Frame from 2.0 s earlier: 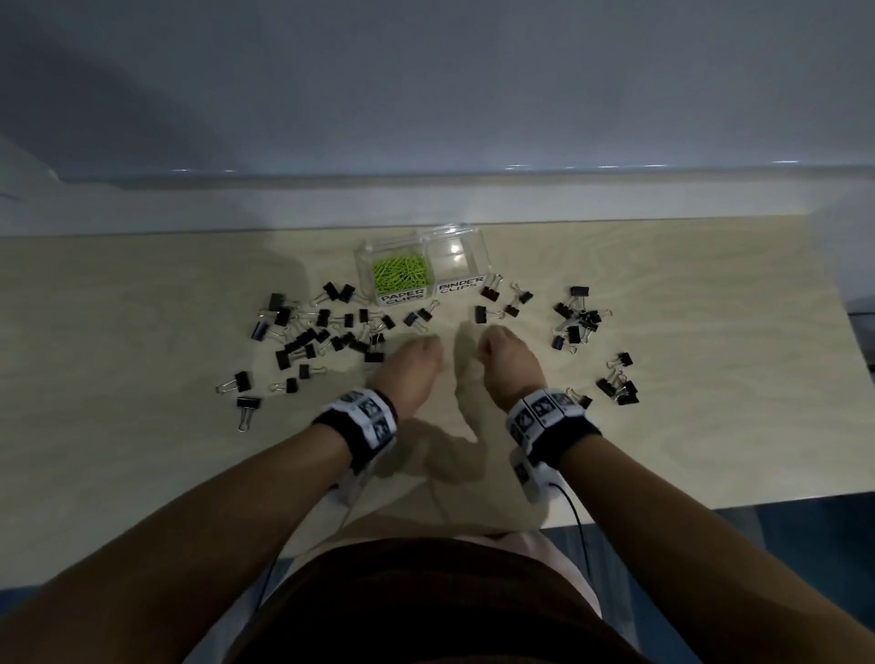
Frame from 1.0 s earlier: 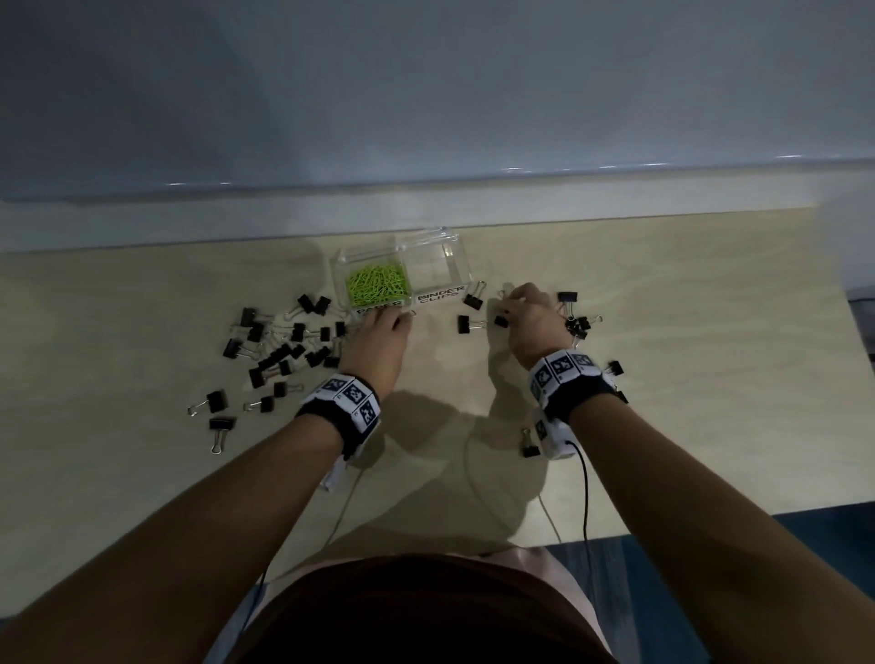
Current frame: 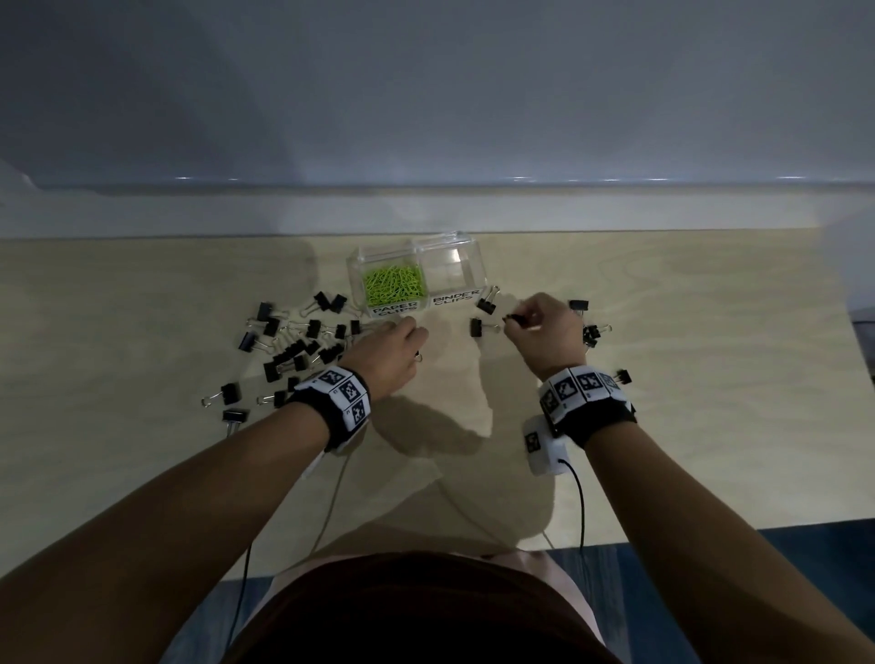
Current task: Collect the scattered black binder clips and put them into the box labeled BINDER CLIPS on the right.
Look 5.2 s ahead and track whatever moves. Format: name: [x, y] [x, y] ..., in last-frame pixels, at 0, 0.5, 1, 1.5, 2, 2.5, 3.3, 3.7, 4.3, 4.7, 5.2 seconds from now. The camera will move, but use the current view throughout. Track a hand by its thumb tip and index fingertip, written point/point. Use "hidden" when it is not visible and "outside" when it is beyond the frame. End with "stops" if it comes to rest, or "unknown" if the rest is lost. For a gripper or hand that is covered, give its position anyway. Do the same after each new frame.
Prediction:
black binder clip: [476, 327] [476, 328] [485, 304] hidden hidden hidden hidden hidden hidden hidden hidden
black binder clip: [517, 319] [440, 287] [440, 287] hidden hidden hidden hidden hidden hidden hidden hidden
left hand: [410, 362]/[416, 342] [409, 362]/[415, 344] [414, 355]/[413, 356] [406, 271]/[403, 263] [354, 368]/[360, 349] [398, 279]/[399, 277] [570, 335]/[560, 335] [560, 328]/[570, 317] [576, 345]/[573, 340] [530, 284]/[525, 282] [524, 345]/[533, 335]
right hand: [510, 323]/[517, 320] [488, 328]/[479, 324] [492, 313]/[493, 301] [505, 343]/[508, 318] [503, 381]/[498, 349] [471, 269]/[462, 255] [573, 305]/[568, 307] [622, 319]/[623, 319] [590, 348]/[589, 346] [581, 358]/[571, 347] [580, 350]/[577, 346]

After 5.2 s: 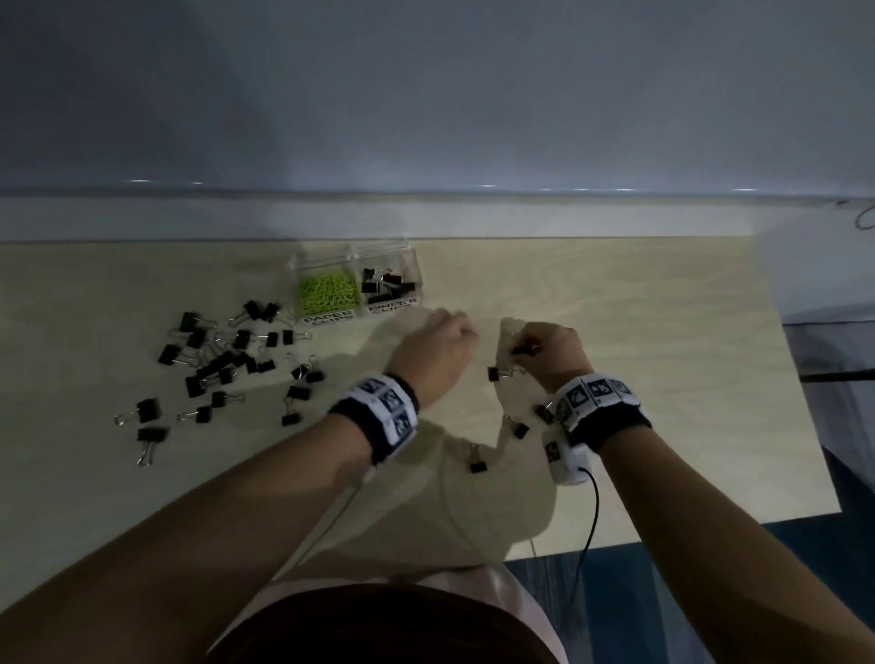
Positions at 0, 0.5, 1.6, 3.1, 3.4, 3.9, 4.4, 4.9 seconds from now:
black binder clip: [477, 465] [477, 465] [495, 435] hidden hidden hidden hidden hidden
left hand: [460, 354]/[470, 344] [430, 377]/[428, 384] [501, 439]/[507, 437] [369, 269]/[368, 271] [464, 324]/[489, 315] [510, 351]/[516, 350] [422, 357]/[434, 348] [428, 353]/[450, 348]
right hand: [520, 358]/[517, 354] [412, 256]/[415, 247] [571, 427]/[573, 406] [401, 288]/[403, 265] [545, 363]/[535, 334] [539, 389]/[532, 375] [501, 390]/[503, 397] [424, 432]/[412, 411]

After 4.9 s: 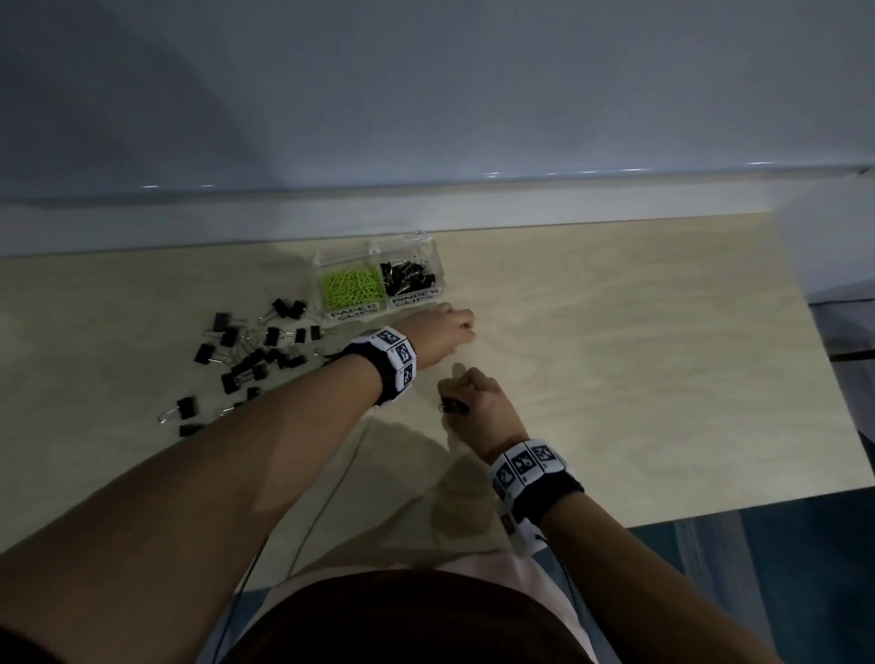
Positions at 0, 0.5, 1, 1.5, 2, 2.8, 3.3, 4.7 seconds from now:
left hand: [451, 342]/[472, 337] [417, 352]/[422, 343] [358, 281]/[360, 252] [252, 420]/[250, 395] [236, 418]/[243, 402] [263, 397]/[263, 394] [282, 388]/[284, 390] [188, 445]/[199, 425]
right hand: [452, 420]/[439, 400] [463, 378]/[468, 372] [419, 284]/[417, 265] [344, 381]/[338, 364] [350, 383]/[338, 368] [355, 403]/[358, 396] [405, 352]/[405, 352] [300, 370]/[290, 360]

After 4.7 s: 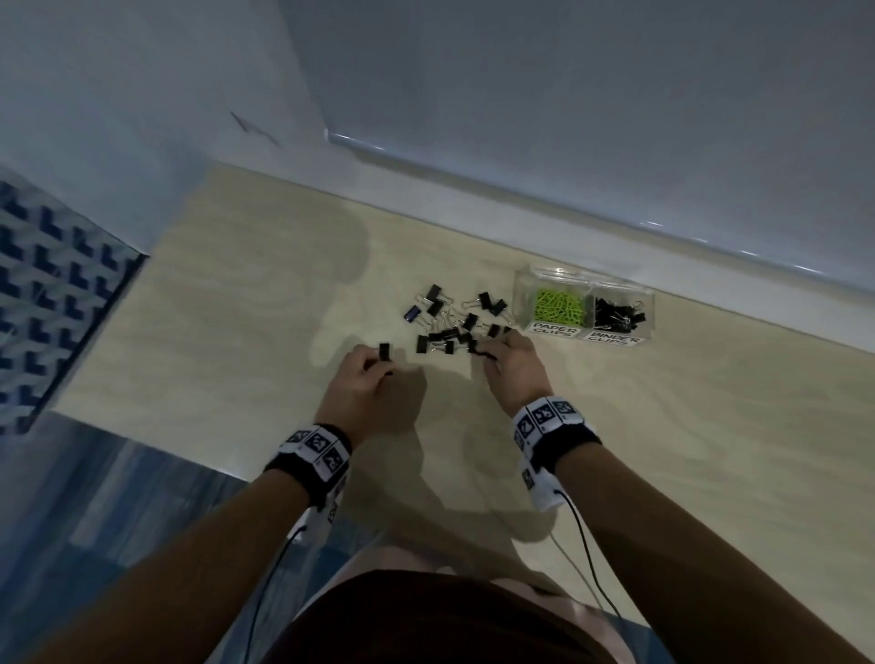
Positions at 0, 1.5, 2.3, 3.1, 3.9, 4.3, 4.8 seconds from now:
black binder clip: [384, 352] [384, 352] [384, 352] [384, 352] [392, 341] [396, 336] hidden
left hand: [384, 382]/[394, 370] [433, 347]/[436, 331] [432, 343]/[434, 329] [458, 363]/[456, 364] [413, 356]/[420, 340] [399, 347]/[404, 324] [425, 333]/[419, 329]
right hand: [489, 360]/[480, 347] [528, 365]/[515, 347] [499, 340]/[488, 324] [584, 364]/[583, 355] [545, 416]/[507, 395] [501, 378]/[494, 370] [503, 378]/[493, 365]

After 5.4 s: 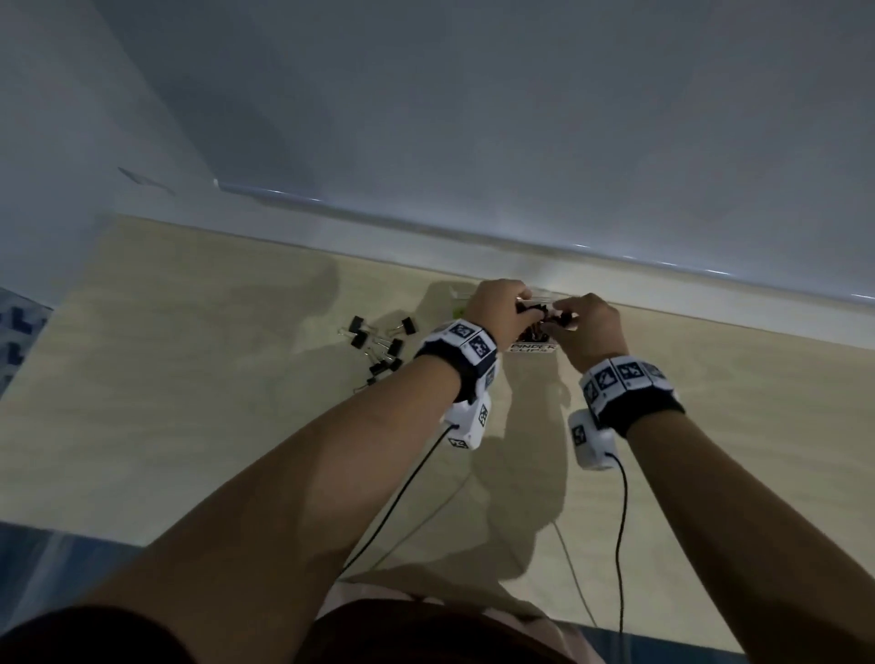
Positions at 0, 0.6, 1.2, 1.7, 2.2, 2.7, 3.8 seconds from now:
left hand: [541, 311]/[530, 299] [347, 352]/[372, 327] [352, 368]/[346, 351] [377, 351]/[380, 347] [535, 324]/[543, 313] [379, 399]/[373, 359] [376, 397]/[372, 386]
right hand: [546, 324]/[556, 310] [405, 356]/[373, 325] [412, 380]/[411, 382] [452, 422]/[443, 416] [564, 335]/[559, 329] [425, 378]/[412, 368] [445, 416]/[443, 413]

